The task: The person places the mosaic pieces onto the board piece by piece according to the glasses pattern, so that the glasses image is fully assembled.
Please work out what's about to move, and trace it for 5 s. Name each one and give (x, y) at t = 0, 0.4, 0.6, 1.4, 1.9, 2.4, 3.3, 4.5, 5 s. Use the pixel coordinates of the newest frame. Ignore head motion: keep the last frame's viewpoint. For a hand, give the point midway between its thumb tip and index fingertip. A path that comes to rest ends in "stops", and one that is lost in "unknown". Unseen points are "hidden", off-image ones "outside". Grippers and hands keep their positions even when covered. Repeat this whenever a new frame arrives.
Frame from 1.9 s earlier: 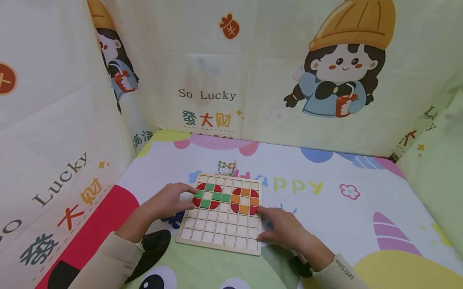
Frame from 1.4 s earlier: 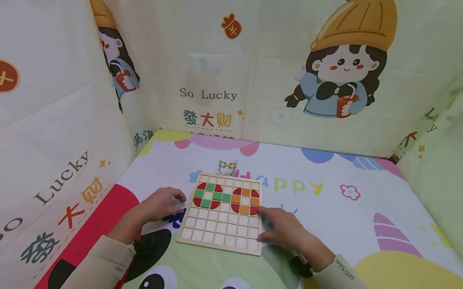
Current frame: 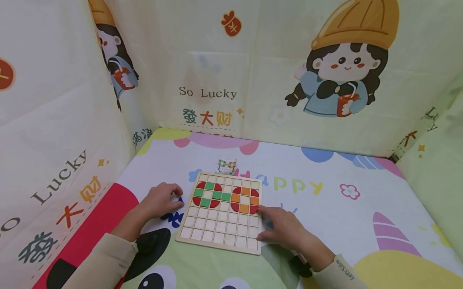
blue semicircle mosaic piece: (180, 200) (181, 198) (181, 199) (193, 210) stops
left hand: (180, 204) (181, 204) (182, 204) (192, 216) (195, 215) (195, 214) (181, 211) (181, 219) (180, 215)

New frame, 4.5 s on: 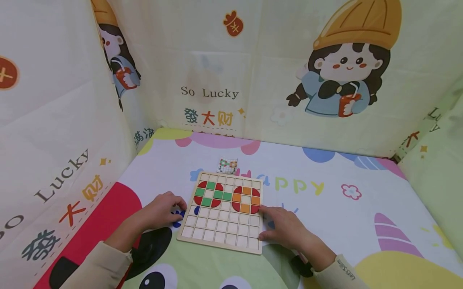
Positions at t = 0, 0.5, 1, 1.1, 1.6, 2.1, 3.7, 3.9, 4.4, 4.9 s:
blue semicircle mosaic piece: (177, 212) (182, 209) (188, 216) (189, 216) (193, 220) stops
left hand: (182, 218) (181, 214) (188, 221) (189, 222) (192, 225) (191, 226) (176, 219) (177, 217) (176, 213) (179, 213)

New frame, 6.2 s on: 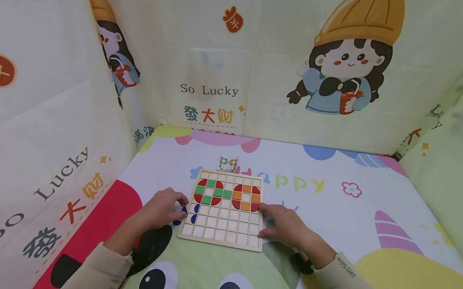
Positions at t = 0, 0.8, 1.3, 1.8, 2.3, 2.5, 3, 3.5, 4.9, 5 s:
blue semicircle mosaic piece: (184, 210) (197, 226) (197, 229) stops
blue semicircle mosaic piece: hidden hidden hidden hidden (171, 213) (171, 213) (172, 213) (174, 210) (244, 215) (246, 216)
left hand: (184, 214) (197, 231) (197, 235) (196, 231) (181, 217) (175, 216) (171, 217) (173, 214) (245, 218) (247, 219)

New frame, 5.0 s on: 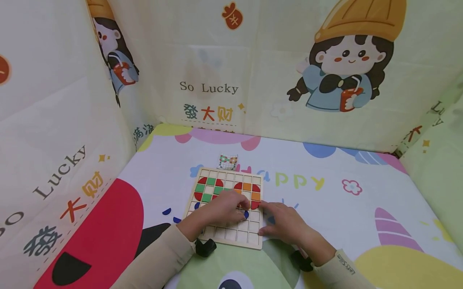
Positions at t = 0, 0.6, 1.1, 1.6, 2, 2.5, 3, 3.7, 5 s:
left hand: (247, 217) (254, 219) (255, 219) (256, 217) (256, 217) (255, 218) (254, 218) (227, 206) (178, 220)

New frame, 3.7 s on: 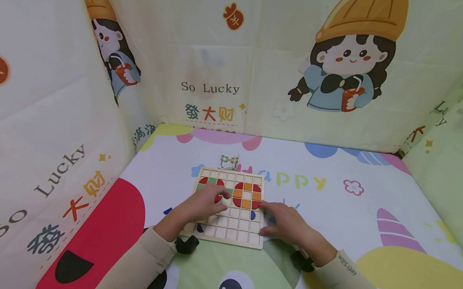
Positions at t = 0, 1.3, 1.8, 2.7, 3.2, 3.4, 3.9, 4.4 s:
blue semicircle mosaic piece: hidden (178, 217) (181, 209) (183, 210) (183, 206) (189, 206) (212, 211) (240, 220)
left hand: (228, 206) (179, 219) (178, 213) (181, 214) (181, 211) (186, 209) (211, 216) (239, 224)

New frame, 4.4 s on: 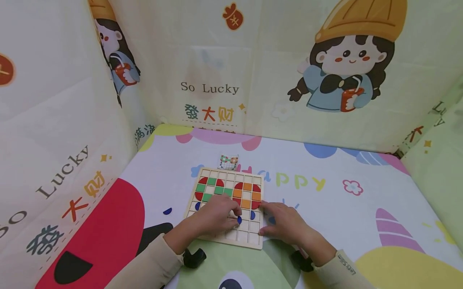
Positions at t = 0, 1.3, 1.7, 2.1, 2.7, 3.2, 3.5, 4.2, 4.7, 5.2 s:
blue semicircle mosaic piece: (239, 220) (251, 225) stops
left hand: (239, 224) (254, 229) (253, 230) (255, 230) (252, 227) (230, 211) (205, 205) (174, 209) (164, 215) (165, 216)

